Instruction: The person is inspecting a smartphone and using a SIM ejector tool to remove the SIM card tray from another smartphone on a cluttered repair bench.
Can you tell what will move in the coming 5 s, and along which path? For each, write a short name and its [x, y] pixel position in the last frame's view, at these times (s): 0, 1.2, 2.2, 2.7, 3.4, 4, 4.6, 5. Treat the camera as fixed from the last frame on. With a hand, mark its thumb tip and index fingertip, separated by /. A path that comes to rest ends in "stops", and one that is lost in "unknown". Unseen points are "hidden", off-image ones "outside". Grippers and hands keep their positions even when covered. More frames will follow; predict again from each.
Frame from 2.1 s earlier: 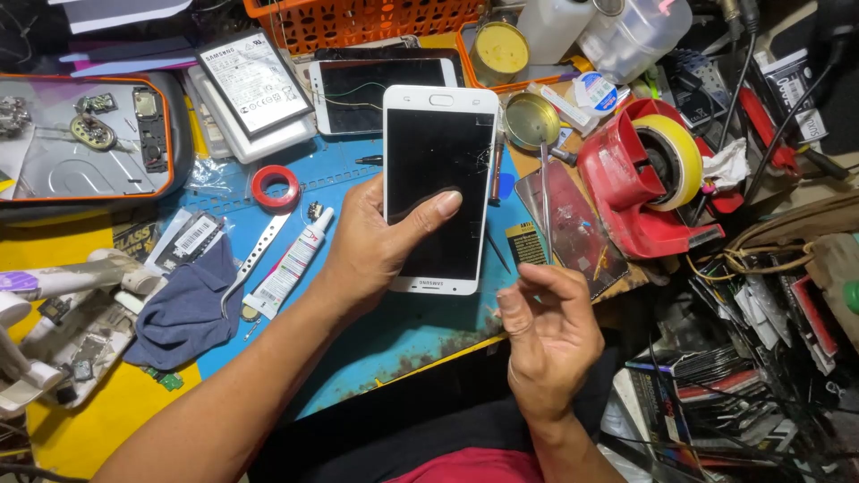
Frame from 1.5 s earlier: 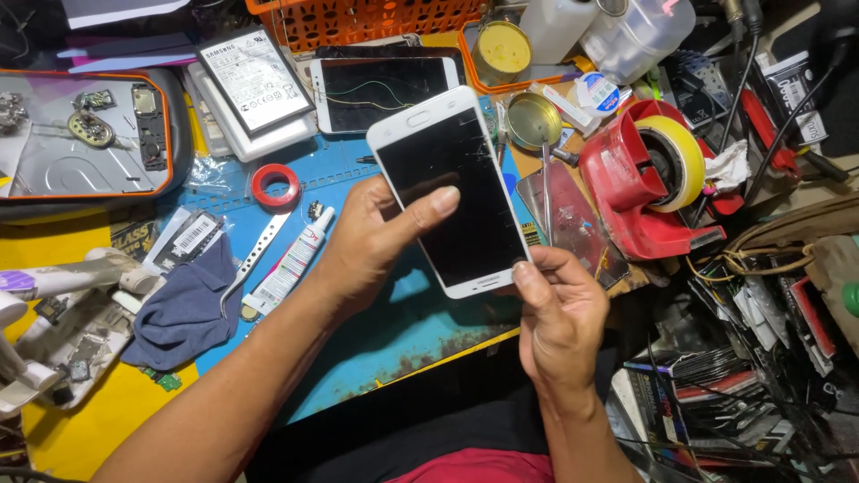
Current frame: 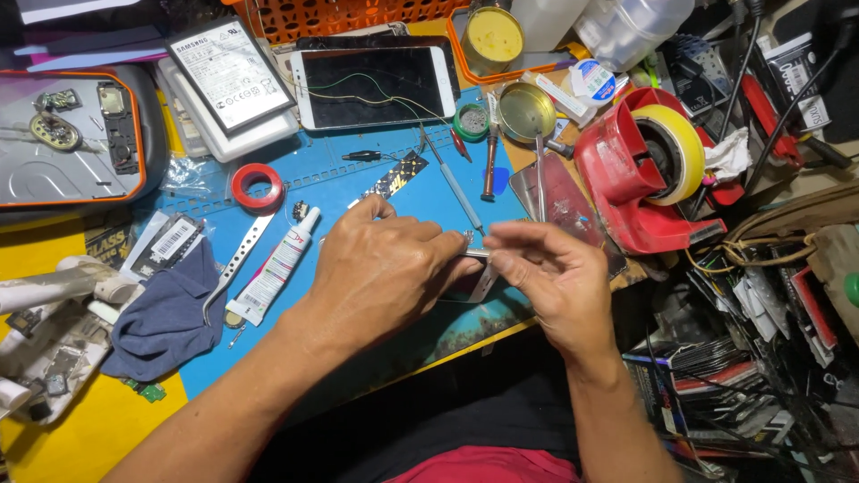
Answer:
white Samsung smartphone: [454, 272] [461, 276] [431, 256] [425, 252] [421, 248] [432, 241] [424, 240] [421, 221]
left hand: [476, 257]/[436, 262] [476, 259]/[436, 266] [441, 191]/[450, 186] [434, 184]/[439, 185] [431, 180]/[435, 170] [431, 183]/[430, 155] [436, 185]/[438, 163] [441, 182]/[420, 140]
right hand: [492, 257]/[494, 229] [496, 265]/[492, 254] [483, 211]/[485, 179] [470, 185]/[470, 176] [467, 173]/[463, 161] [456, 209]/[459, 194] [461, 244]/[457, 225] [464, 228]/[467, 211]

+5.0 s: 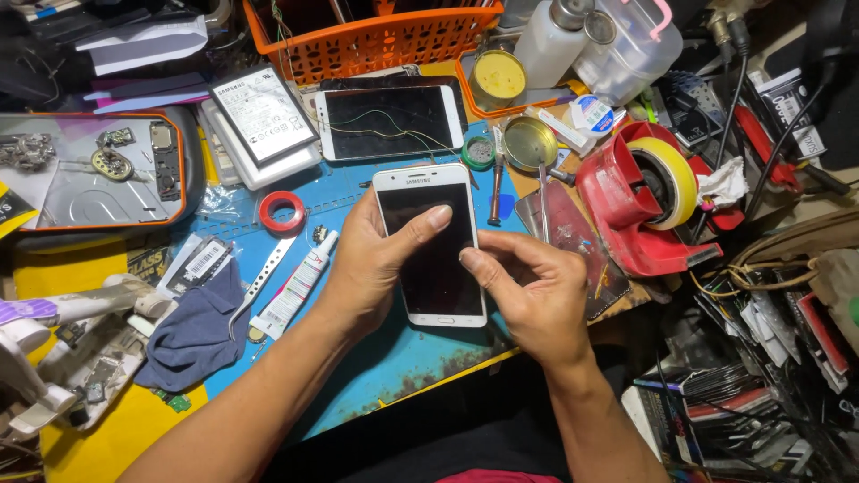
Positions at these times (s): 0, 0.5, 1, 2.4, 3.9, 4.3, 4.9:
white Samsung smartphone: [432, 246] [418, 249] [422, 256] [436, 280] [436, 278] [434, 290] [433, 297]
left hand: [450, 210]/[432, 172] [438, 209]/[427, 170] [444, 220]/[433, 187] [464, 249]/[463, 215] [474, 249]/[468, 218] [465, 257]/[469, 226] [456, 256]/[466, 230]
right hand: [472, 252]/[474, 236] [686, 248]/[690, 236] [686, 247]/[686, 241] [587, 299]/[594, 270] [485, 248]/[491, 241] [491, 251]/[497, 245] [492, 255]/[493, 239]

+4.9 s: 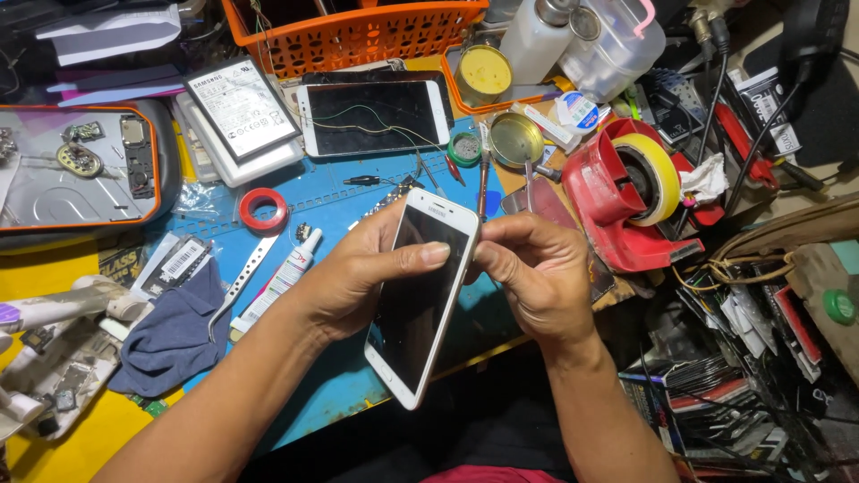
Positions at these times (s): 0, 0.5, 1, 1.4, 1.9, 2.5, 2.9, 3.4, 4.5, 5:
white Samsung smartphone: [420, 295] [429, 243] [416, 226] [411, 226] [408, 224] [423, 237] [431, 242] [429, 247] [437, 234] [441, 235]
left hand: [443, 254]/[453, 227] [438, 228]/[440, 189] [445, 237]/[443, 218] [435, 234]/[434, 208] [433, 235]/[433, 211] [445, 244]/[449, 224] [453, 250]/[452, 231] [455, 250]/[455, 238] [452, 250]/[453, 232] [455, 236]/[437, 193]
right hand: [480, 252]/[480, 236] [467, 280]/[470, 271] [620, 244]/[621, 236] [669, 244]/[667, 240] [693, 271]/[691, 269] [700, 271]/[700, 273] [510, 286]/[506, 285] [499, 253]/[494, 264] [471, 275]/[482, 242] [474, 246]/[479, 246]

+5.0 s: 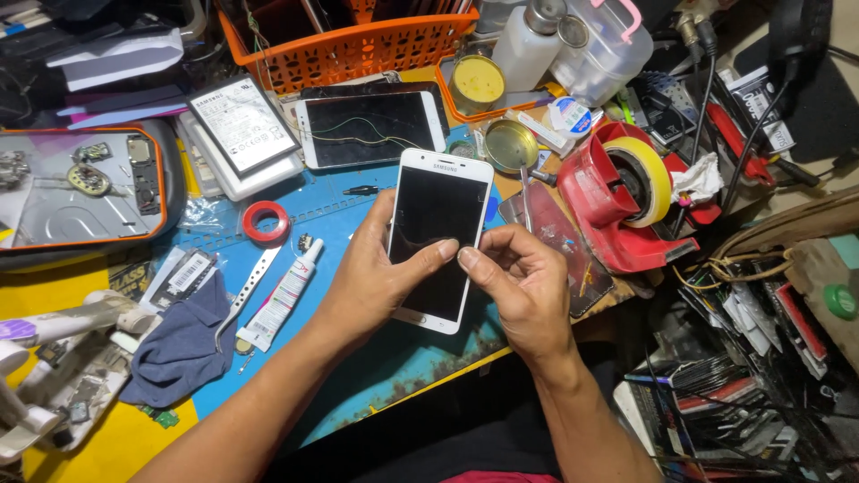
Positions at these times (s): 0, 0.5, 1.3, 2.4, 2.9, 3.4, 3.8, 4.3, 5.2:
white Samsung smartphone: [438, 240] [434, 246] [432, 252] [428, 256] [432, 264] [428, 249] [450, 236] [437, 218] [433, 214]
left hand: [450, 241]/[432, 200] [458, 246]/[436, 199] [453, 240]/[442, 205] [458, 252]/[447, 209] [461, 255]/[458, 211] [457, 245]/[441, 200] [454, 241]/[453, 213] [461, 266]/[455, 250] [452, 260]/[444, 246]
right hand: [470, 250]/[476, 250] [467, 249]/[473, 251] [458, 261]/[466, 261] [470, 264]/[463, 261] [463, 266]/[458, 254] [467, 271]/[468, 257] [485, 251]/[480, 250] [623, 252]/[623, 242] [670, 244]/[676, 230]

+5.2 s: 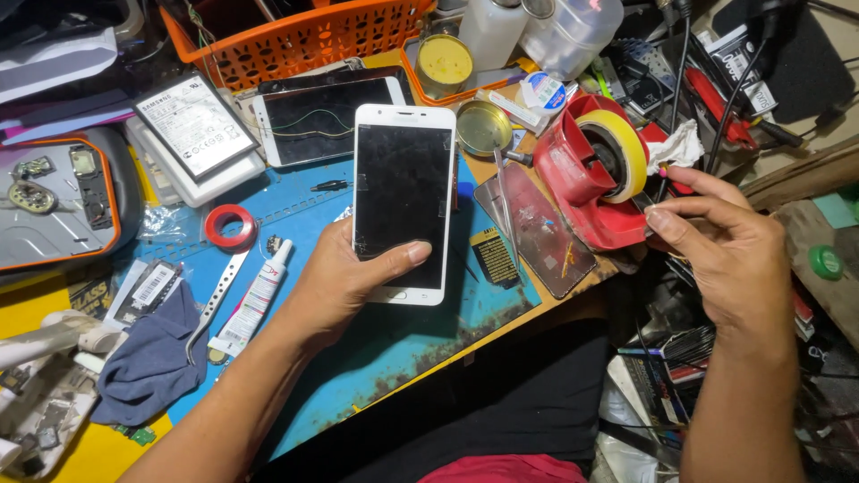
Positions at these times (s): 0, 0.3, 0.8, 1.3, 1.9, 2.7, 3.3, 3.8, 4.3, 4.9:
left hand: [425, 250]/[418, 236] [424, 249]/[416, 238] [424, 250]/[423, 233] [426, 247]/[413, 242] [424, 238]/[411, 249] [438, 271]/[433, 268] [441, 270]/[436, 272] [440, 269]/[437, 274] [440, 272]/[439, 280] [444, 270]/[440, 280]
right hand: [652, 217]/[657, 203] [669, 221]/[668, 218] [661, 242]/[661, 237] [704, 242]/[706, 240] [452, 284]/[484, 230] [466, 272]/[489, 231] [479, 282]/[478, 250] [482, 288]/[476, 227] [470, 285]/[479, 252] [454, 277]/[453, 271]

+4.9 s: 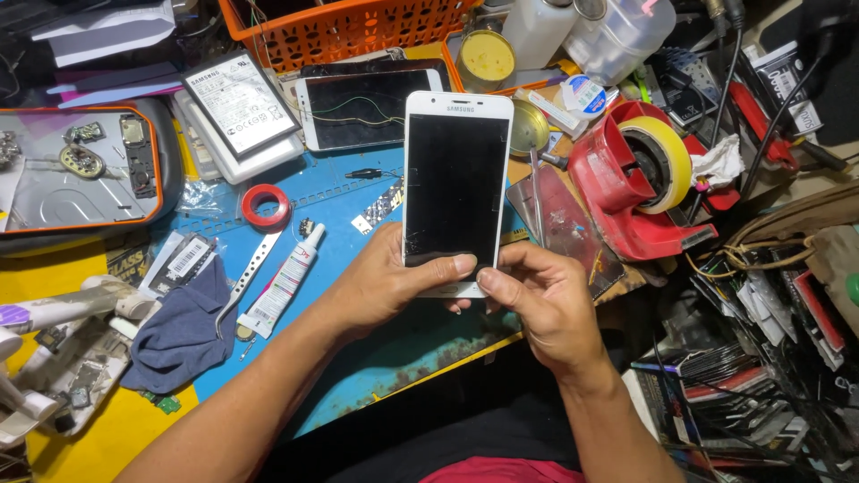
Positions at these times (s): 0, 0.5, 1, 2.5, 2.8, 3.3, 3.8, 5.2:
white Samsung smartphone: [455, 195] [435, 201] [431, 199] [428, 188] [435, 193] [431, 190] [438, 198] [407, 293]
left hand: [479, 265]/[473, 275] [465, 249]/[469, 244] [455, 250]/[461, 241] [456, 236]/[453, 253] [466, 244]/[457, 269] [462, 240]/[460, 259] [344, 149]/[379, 115] [436, 263]/[430, 262]
right hand: [485, 273]/[483, 268] [513, 254]/[496, 262] [490, 256]/[487, 259] [460, 275]/[475, 235] [462, 275]/[476, 239] [459, 276]/[470, 237] [510, 258]/[512, 213] [482, 270]/[474, 243]

